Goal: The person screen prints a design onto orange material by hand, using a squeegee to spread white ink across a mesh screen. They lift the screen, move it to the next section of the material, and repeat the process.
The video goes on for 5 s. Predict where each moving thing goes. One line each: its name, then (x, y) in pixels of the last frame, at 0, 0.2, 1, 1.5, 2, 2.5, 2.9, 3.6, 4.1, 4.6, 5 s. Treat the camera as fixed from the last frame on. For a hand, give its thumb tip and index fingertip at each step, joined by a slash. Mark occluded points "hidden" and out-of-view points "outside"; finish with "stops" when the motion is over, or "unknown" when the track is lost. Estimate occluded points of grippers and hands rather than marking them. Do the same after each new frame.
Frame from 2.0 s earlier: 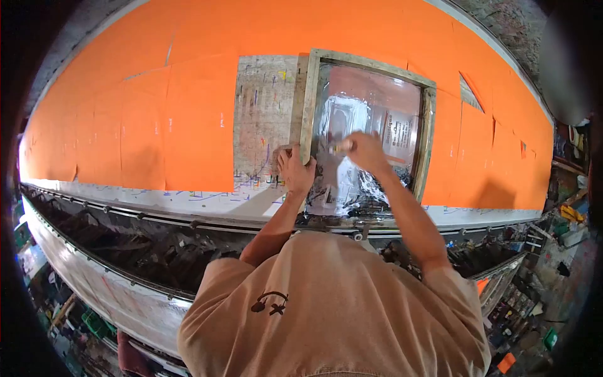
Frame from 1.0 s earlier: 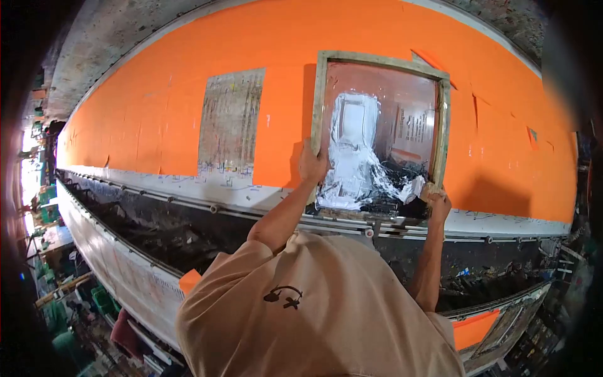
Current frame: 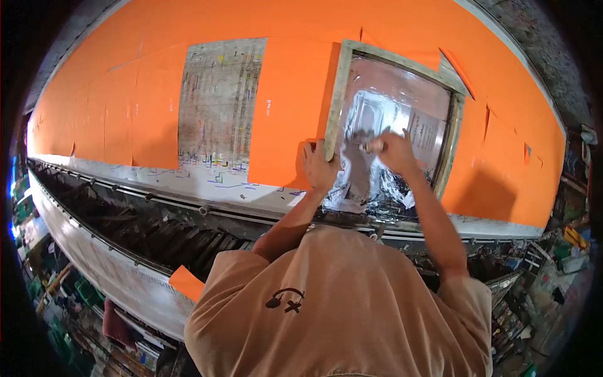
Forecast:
wooden-framed mesh printing screen: (394, 135) (397, 140) (462, 166) (457, 163) (461, 156) (463, 165) (483, 172) (494, 184) (493, 180) (495, 177) (497, 175)
small wooden squeegee: (375, 146) (373, 119) (474, 203) (467, 209) (438, 152) (442, 167) (490, 203) (498, 215) (497, 217) (487, 217) (487, 164)
left hand: (335, 154)/(325, 141) (336, 155)/(326, 145) (428, 174)/(418, 166) (416, 173)/(408, 160) (420, 174)/(407, 159) (425, 173)/(417, 162) (459, 173)/(452, 166) (466, 186)/(461, 177) stops
right hand: (378, 151)/(376, 143) (372, 123)/(372, 111) (481, 207)/(481, 204) (473, 210)/(478, 202) (438, 160)/(440, 145) (443, 173)/(444, 164) (496, 205)/(496, 204) (502, 218)/(504, 211) (496, 223)/(499, 215) (488, 220)/(489, 217) (486, 167)/(489, 159)

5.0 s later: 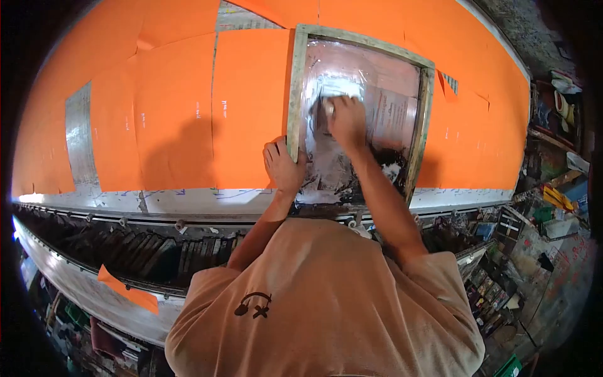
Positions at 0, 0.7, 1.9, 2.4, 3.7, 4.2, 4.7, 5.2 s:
wooden-framed mesh printing screen: (360, 120) (366, 131) (433, 135) (431, 132) (470, 149) (468, 148) (469, 145) (475, 152)
small wooden squeegee: (331, 107) (352, 167) (440, 180) (415, 149) (477, 183) (472, 183) (458, 161) (469, 173)
left hand: (299, 150)/(284, 137) (303, 148)/(291, 140) (390, 152)/(379, 142) (389, 152)/(377, 142) (436, 158)/(432, 154) (442, 160)/(436, 154) (440, 157)/(434, 150) (450, 159)/(447, 157)
right hand: (330, 112)/(330, 98) (353, 169)/(354, 157) (440, 184)/(441, 176) (418, 151)/(415, 142) (480, 186)/(483, 177) (471, 185)/(472, 180) (459, 164)/(460, 155) (469, 178)/(470, 170)

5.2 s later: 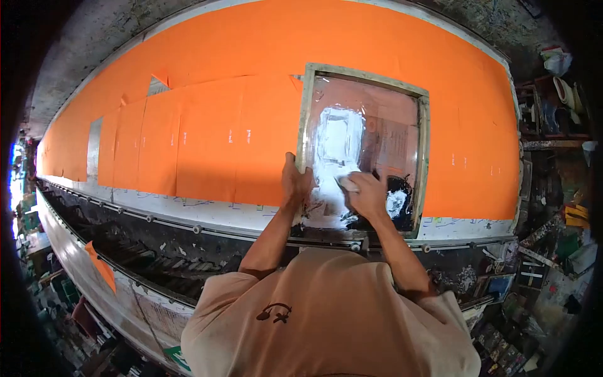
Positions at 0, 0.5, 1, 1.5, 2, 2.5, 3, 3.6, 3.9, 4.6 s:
wooden-framed mesh printing screen: (363, 151) (435, 158) (432, 165) (432, 153) (435, 159) (459, 163) (483, 176) (480, 166) (478, 163) (492, 173)
small wooden squeegee: (351, 183) (468, 194) (461, 211) (416, 129) (420, 135) (480, 205) (498, 214) (476, 191) (467, 176) (496, 198)
left hand: (307, 165)/(298, 163) (391, 168)/(380, 161) (387, 178)/(378, 171) (390, 177)/(380, 175) (395, 183)/(384, 176) (424, 177)/(414, 174) (454, 189)/(447, 185) (451, 192)/(444, 182) (449, 186)/(442, 176) (468, 186)/(462, 181)
right hand: (354, 190)/(351, 177) (471, 197)/(473, 191) (464, 214)/(469, 200) (418, 135)/(415, 127) (421, 145)/(418, 140) (484, 208)/(486, 200) (501, 216)/(504, 206) (482, 191)/(481, 187) (467, 178)/(468, 170) (496, 197)/(497, 192)

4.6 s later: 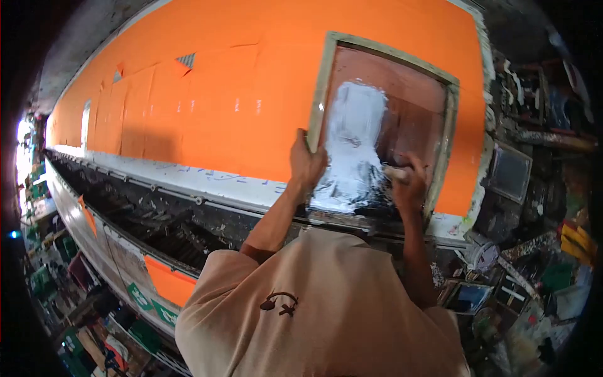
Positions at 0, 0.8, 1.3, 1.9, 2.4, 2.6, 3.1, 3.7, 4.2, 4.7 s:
wooden-framed mesh printing screen: (382, 132) (460, 159) (443, 151) (449, 144) (451, 141) (456, 147) (455, 152) (483, 161) (519, 191) (531, 160)
small wooden squeegee: (398, 173) (481, 211) (482, 215) (486, 218) (441, 178) (444, 122) (447, 129) (494, 208) (526, 225) (541, 194)
left hand: (321, 147)/(312, 138) (412, 171)/(403, 164) (406, 174)/(395, 158) (406, 177)/(394, 158) (411, 172)/(398, 154) (411, 168)/(397, 153) (410, 167)/(401, 155) (447, 162)/(439, 153) (506, 200)/(502, 189) (516, 165)/(507, 154)
right hand: (398, 172)/(401, 164) (486, 214)/(485, 207) (488, 218)/(486, 214) (491, 222)/(489, 220) (445, 181)/(444, 173) (443, 129)/(443, 122) (447, 132)/(443, 126) (502, 210)/(500, 205) (529, 228)/(526, 225) (547, 196)/(543, 195)

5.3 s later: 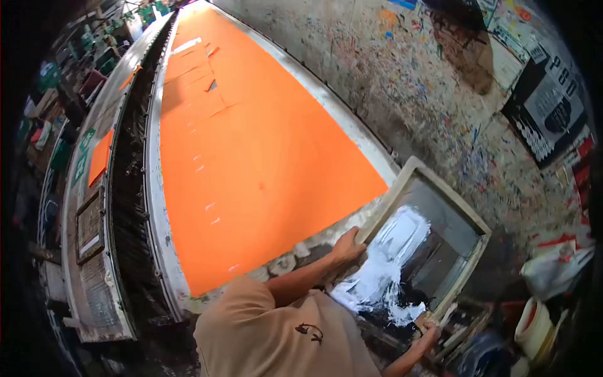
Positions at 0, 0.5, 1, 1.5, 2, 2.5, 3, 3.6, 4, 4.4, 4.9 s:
wooden-framed mesh printing screen: (413, 253) (415, 174) (379, 156) (333, 174) (334, 180) (332, 185) (330, 188) (331, 190) (329, 192) (331, 187) (303, 146)
small wooden squeegee: (423, 319) (455, 196) (414, 139) (340, 129) (336, 138) (334, 142) (322, 201) (345, 197) (351, 201) (348, 204) (304, 110)
left hand: (366, 244)/(362, 228) (382, 199)/(370, 196) (368, 197)/(360, 199) (354, 219)/(350, 229) (363, 219)/(361, 235) (364, 219)/(365, 229) (371, 213)/(373, 223) (372, 213)/(372, 225) (371, 214)/(372, 224) (371, 213)/(370, 225) (331, 173)/(331, 186)
right hand: (429, 324)/(427, 323) (460, 194)/(458, 192) (417, 133)/(412, 133) (335, 123)/(336, 128) (335, 133)/(327, 137) (330, 136)/(323, 140) (327, 193)/(320, 201) (346, 189)/(343, 197) (352, 198)/(347, 206) (349, 200)/(343, 206) (298, 104)/(300, 110)

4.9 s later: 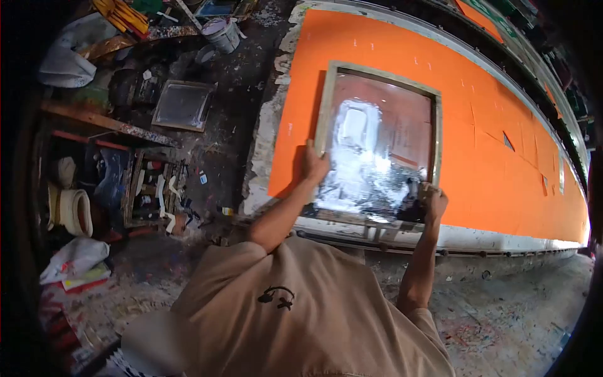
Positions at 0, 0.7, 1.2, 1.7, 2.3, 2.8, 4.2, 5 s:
wooden-framed mesh printing screen: (377, 146) (393, 162) (392, 149) (393, 151) (446, 165) (453, 179) (470, 174) (494, 187)
small wooden squeegee: (423, 191) (429, 213) (366, 127) (377, 132) (474, 201) (474, 220) (488, 213) (497, 224)
left hand: (327, 151)/(314, 141) (342, 171)/(330, 162) (343, 171)/(331, 162) (347, 171)/(336, 162) (407, 170)/(394, 162) (413, 186)/(406, 175) (436, 180)/(426, 172) (468, 196)/(465, 189)
right hand: (435, 188)/(427, 187) (440, 208)/(436, 203) (372, 130)/(368, 123) (379, 139)/(375, 130) (485, 199)/(477, 198) (481, 221)/(482, 212) (498, 211)/(493, 210) (497, 225)/(498, 219)

